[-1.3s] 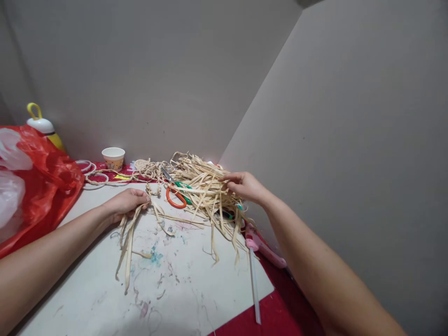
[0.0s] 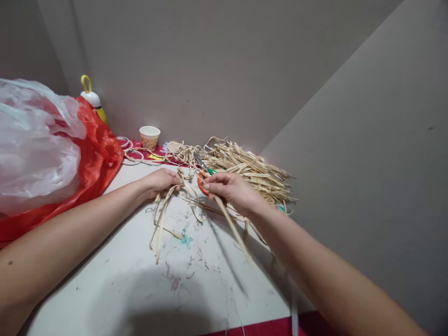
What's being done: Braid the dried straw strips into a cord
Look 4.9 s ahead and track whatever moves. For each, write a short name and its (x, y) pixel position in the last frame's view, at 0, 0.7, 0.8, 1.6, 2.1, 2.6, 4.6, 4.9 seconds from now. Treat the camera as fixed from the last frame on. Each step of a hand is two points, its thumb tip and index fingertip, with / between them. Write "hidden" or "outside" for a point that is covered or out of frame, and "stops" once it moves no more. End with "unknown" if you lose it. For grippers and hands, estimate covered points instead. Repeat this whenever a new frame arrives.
partly braided straw bundle: (172, 191) (174, 192) (174, 191) (177, 191) (177, 192) (176, 191) (182, 197) (183, 197)
long dried straw strip: (230, 222) (206, 240) (206, 241) (207, 236) (206, 238) (204, 232) (194, 234) (197, 232)
left hand: (185, 183)/(182, 187) (185, 183)/(181, 188) (185, 183)/(181, 188) (185, 184)/(181, 189) (184, 186)/(183, 189) (183, 185)/(180, 188) (179, 196)/(180, 196) (192, 200)/(176, 209)
right hand: (204, 186)/(206, 186) (193, 196)/(197, 200) (193, 196)/(197, 200) (193, 185)/(200, 194) (183, 187)/(183, 191) (182, 188)/(185, 191) (178, 184)/(183, 186) (179, 184)/(183, 185)

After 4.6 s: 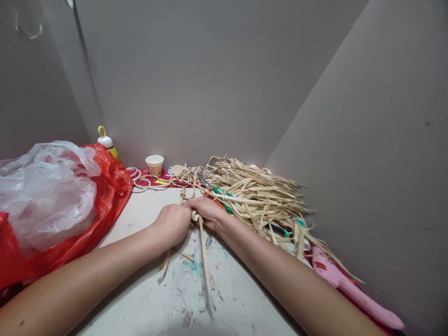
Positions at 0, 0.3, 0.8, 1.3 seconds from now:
long dried straw strip: (205, 260) (208, 258) (209, 251) (210, 258)
left hand: (186, 220)/(188, 220) (196, 224)/(181, 234) (187, 208)/(188, 210) (188, 207)/(182, 213)

